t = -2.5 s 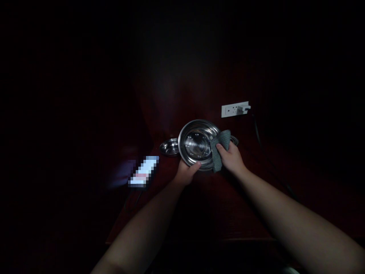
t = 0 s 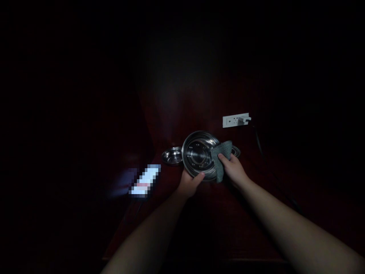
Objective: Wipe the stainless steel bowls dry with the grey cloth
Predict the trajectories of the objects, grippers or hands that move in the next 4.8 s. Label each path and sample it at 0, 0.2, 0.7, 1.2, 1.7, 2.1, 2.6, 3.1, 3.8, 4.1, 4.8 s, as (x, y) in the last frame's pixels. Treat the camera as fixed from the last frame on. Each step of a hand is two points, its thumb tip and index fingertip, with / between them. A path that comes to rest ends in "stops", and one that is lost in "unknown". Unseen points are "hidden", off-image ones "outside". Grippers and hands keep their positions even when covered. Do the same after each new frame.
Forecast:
right hand: (219, 154)/(217, 153) (218, 154)/(216, 153) (216, 156)/(214, 155) (214, 157)/(214, 157) (215, 158)/(214, 156) (215, 158)/(214, 155) (215, 158)/(215, 155) (215, 158)/(214, 155) (215, 158)/(214, 156) (217, 156)/(215, 156) (224, 151)/(228, 151)

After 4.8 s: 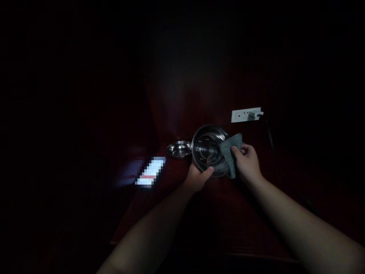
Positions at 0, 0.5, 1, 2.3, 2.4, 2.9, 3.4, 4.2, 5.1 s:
grey cloth: (230, 152) (231, 153) (230, 153) (228, 151) (228, 150) (230, 153) (230, 157) (233, 164) (233, 166)
left hand: (214, 168)/(207, 154) (214, 169)/(205, 151) (213, 169)/(205, 151) (212, 166)/(205, 151) (211, 165)/(204, 151) (202, 160)/(200, 155) unknown
right hand: (233, 146)/(236, 147) (237, 145)/(232, 149) (225, 150)/(225, 148) (222, 155)/(231, 145) (222, 155)/(231, 145) (232, 148)/(230, 147) (237, 147)/(232, 149) (234, 148)/(231, 147) (231, 151)/(225, 149)

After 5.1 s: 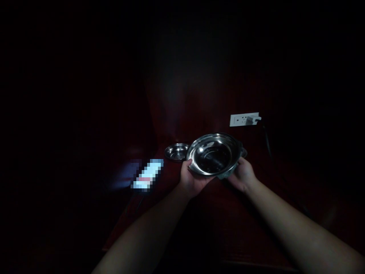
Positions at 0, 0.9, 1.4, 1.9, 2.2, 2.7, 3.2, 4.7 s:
stainless steel bowl: (214, 155) (201, 146) (201, 146) (205, 148) (202, 149) (200, 150) (202, 154) (213, 165)
grey cloth: (231, 170) (216, 168) (215, 170) (212, 180) (222, 165) (224, 162) (231, 159) hidden
left hand: (193, 157)/(205, 153) (184, 154)/(198, 149) (184, 153)/(197, 148) (186, 155)/(200, 149) (184, 154)/(196, 149) (185, 155)/(197, 152) (188, 156)/(196, 153) (201, 163)/(198, 152)
right hand: (229, 155)/(224, 153) (220, 157)/(204, 170) (219, 155)/(211, 164) (214, 165)/(210, 167) (227, 156)/(222, 153) (228, 152)/(227, 155) (237, 150)/(235, 150) unknown

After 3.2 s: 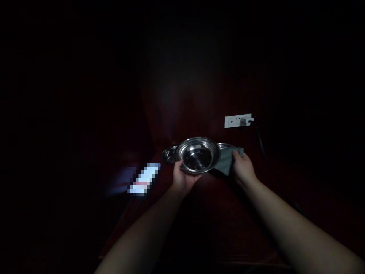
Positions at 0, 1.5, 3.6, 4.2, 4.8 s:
stainless steel bowl: (197, 155) (209, 166) (211, 169) (214, 178) (213, 169)
grey cloth: (226, 160) hidden (225, 168) (226, 168) (227, 166)
left hand: (184, 158)/(192, 155) (197, 165)/(194, 154) (197, 169)/(195, 154) (196, 174)/(201, 162) (198, 165)/(197, 154)

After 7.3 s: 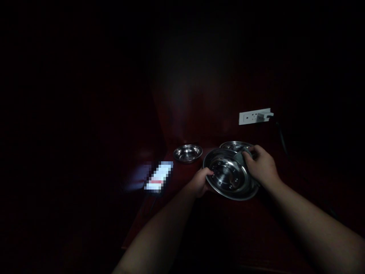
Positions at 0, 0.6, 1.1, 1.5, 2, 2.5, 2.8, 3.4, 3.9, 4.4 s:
stainless steel bowl: (231, 174) (231, 173) (221, 165) (227, 168) (240, 177) (240, 179) (233, 174) (225, 167) (224, 167) (222, 164)
grey cloth: (245, 159) (239, 162) (224, 177) (225, 185) (225, 169) (226, 160) (226, 159) (224, 162) (223, 165) (222, 176)
left hand: (213, 172)/(216, 167) (218, 175)/(216, 162) (214, 172)/(206, 153) (219, 173)/(213, 156) (230, 178)/(225, 163) (227, 182)/(225, 165) (221, 179)/(218, 161) (217, 174)/(210, 157) (218, 174)/(209, 156) (217, 172)/(205, 154)
right hand: (243, 152)/(246, 154) (234, 159)/(237, 157) (229, 177)/(223, 175) (221, 182)/(216, 181) (222, 172)/(220, 165) (232, 165)/(225, 162) (236, 163)/(228, 162) (234, 170)/(224, 164) (233, 172)/(223, 167) (229, 176)/(221, 173)

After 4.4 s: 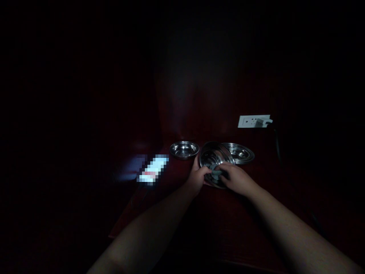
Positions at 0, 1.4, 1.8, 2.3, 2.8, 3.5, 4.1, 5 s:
stainless steel bowl: (217, 164) (223, 169) (227, 172) (232, 179) (229, 177) (219, 167) (216, 162) (221, 165)
grey cloth: (216, 175) (217, 180) (218, 179) (220, 165) (223, 160) (218, 162) (213, 177) (212, 177)
left hand: (211, 171)/(201, 152) (207, 159)/(210, 154) (210, 161)/(214, 156) (214, 164)/(219, 159) (213, 164)/(217, 157) (209, 162)/(205, 151) (205, 160)/(200, 149) (203, 159)/(205, 151)
right hand: (222, 176)/(215, 172) (212, 177)/(210, 171) (214, 174)/(212, 170) (220, 168)/(217, 164) (230, 165)/(220, 159) (222, 168)/(217, 162) (214, 179)/(211, 178) (211, 179)/(204, 173)

